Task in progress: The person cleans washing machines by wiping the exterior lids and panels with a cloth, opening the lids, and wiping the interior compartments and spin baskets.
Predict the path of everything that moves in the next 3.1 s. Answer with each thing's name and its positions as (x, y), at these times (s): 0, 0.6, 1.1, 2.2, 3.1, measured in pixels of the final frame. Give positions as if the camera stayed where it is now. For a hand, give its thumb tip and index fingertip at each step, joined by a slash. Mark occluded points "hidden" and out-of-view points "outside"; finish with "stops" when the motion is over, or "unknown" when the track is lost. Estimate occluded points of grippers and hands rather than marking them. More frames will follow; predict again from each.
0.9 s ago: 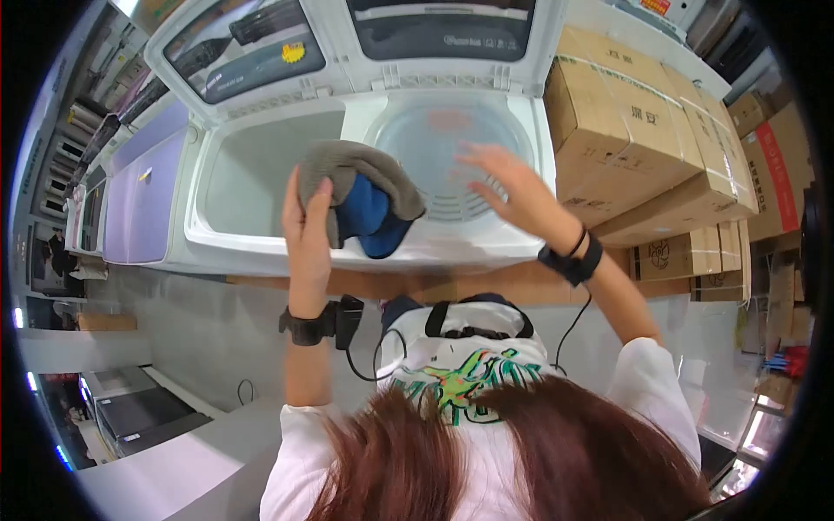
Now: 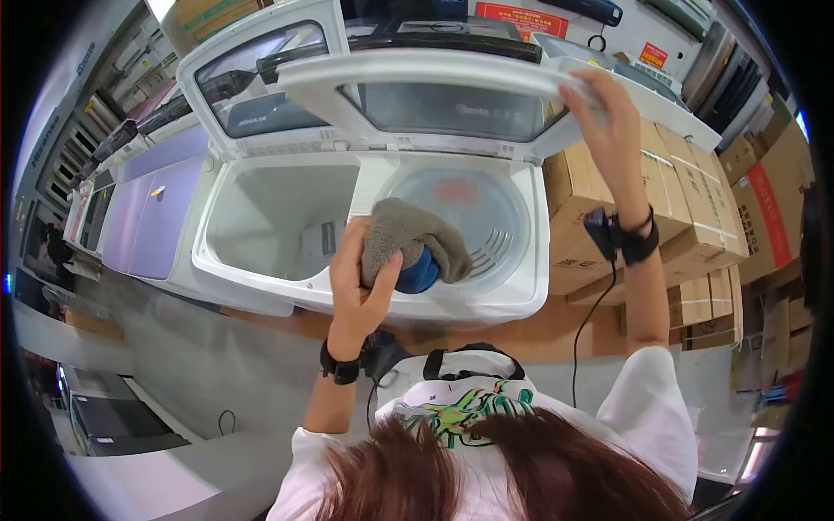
gray and blue cloth: (414, 245) (381, 217) (400, 255) (447, 268) (447, 268)
dark-framed windowed spin tub lid: (437, 102) (470, 220) (455, 223) (436, 228) (436, 228)
washer lid with yellow sticker: (265, 81) (265, 81) (265, 81) (265, 81) (265, 177)
left hand: (400, 255)/(382, 225) (404, 277)/(403, 242) (438, 313)/(436, 286) (266, 120)/(273, 87) (175, 188)/(175, 178)
right hand: (565, 92)/(572, 76) (531, 292)/(530, 285) (518, 310)/(504, 298) (300, 77)/(288, 44) (244, 178)/(245, 171)

